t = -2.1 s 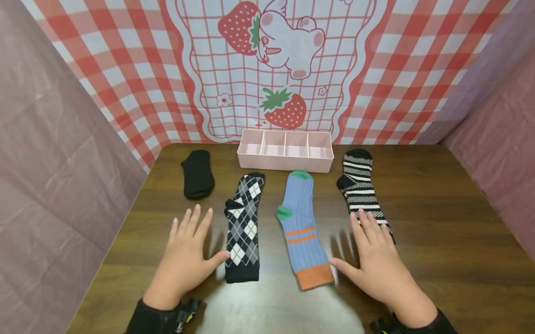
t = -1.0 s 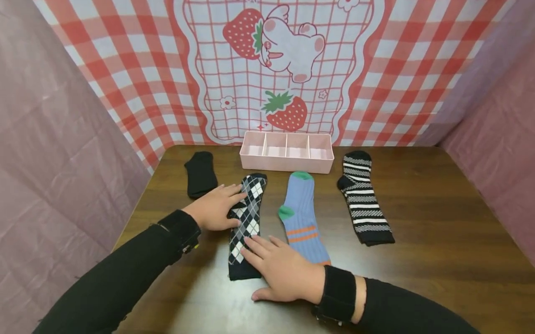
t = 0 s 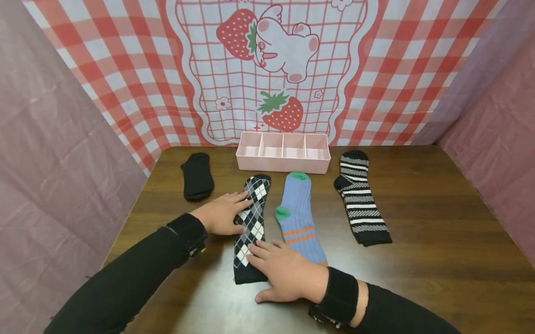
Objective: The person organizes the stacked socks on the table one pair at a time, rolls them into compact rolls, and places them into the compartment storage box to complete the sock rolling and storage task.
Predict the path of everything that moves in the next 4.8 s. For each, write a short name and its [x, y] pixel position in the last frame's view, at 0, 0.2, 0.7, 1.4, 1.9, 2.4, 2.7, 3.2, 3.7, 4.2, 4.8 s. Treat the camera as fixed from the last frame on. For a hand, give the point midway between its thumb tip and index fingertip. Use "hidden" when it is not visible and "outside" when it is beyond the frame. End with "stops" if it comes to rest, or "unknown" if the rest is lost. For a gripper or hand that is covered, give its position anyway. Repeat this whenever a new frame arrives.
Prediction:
black and white argyle sock pair: [252, 227] [256, 227] [267, 225] stops
left hand: [256, 214] [260, 214] [271, 212] [270, 272] [267, 272] [265, 263] [267, 266] [267, 264] [264, 259] [263, 261] [270, 262]
right hand: [255, 275] [260, 274] [273, 268] [274, 265] unknown

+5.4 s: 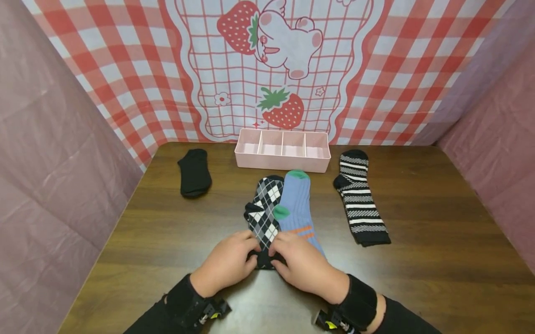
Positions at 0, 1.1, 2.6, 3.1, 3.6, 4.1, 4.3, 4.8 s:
black and white argyle sock pair: [264, 225] [264, 226] [263, 231] [263, 232] [263, 234] stops

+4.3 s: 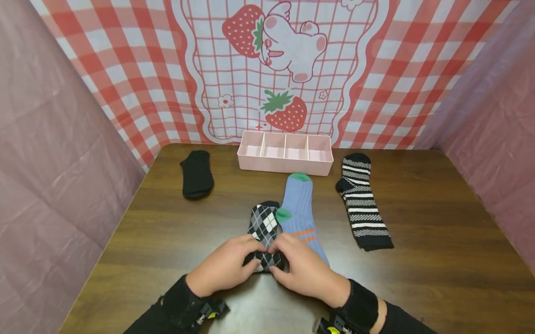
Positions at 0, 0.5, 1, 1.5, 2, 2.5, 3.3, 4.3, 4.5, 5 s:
black and white argyle sock pair: [264, 239] [265, 240] [265, 241] [266, 241] [266, 241] [267, 244] [267, 254] [268, 250] [267, 250] [268, 258]

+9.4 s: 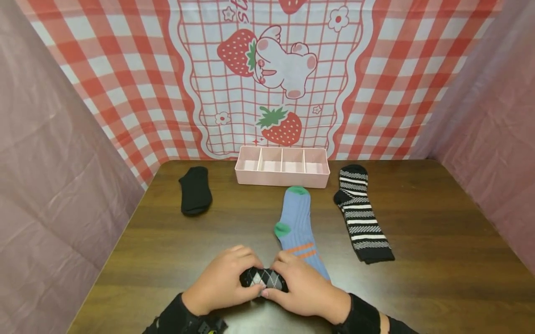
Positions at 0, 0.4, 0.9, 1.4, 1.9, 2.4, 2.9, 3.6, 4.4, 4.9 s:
black and white argyle sock pair: [264, 280] [266, 281] [268, 279] [267, 278] [270, 277] [275, 276] [274, 273] [274, 274] [281, 270] [280, 273]
left hand: [268, 277] [269, 272] [268, 268] [270, 265] [271, 266] [273, 267] [271, 263] [270, 263] [267, 249] [241, 184]
right hand: [269, 282] [271, 282] [277, 271] [282, 269] [278, 265] [280, 269] [278, 261] [280, 258] [284, 253] [286, 258]

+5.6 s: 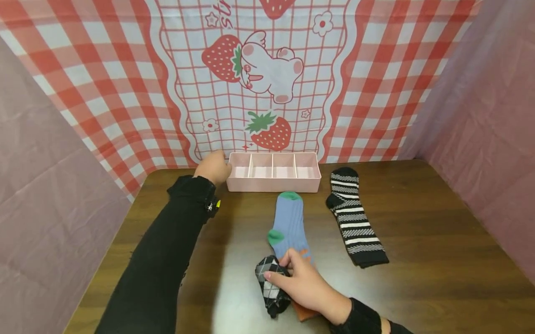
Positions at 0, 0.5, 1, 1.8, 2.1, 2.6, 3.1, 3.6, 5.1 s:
black and white argyle sock pair: [273, 284] [274, 284] [274, 285] [269, 281] [264, 269] [260, 241] [251, 183] [242, 159] [237, 167]
right hand: [279, 269] [280, 270] [280, 270] [274, 266] [270, 254] [263, 228] [255, 173] [249, 141] [248, 168]

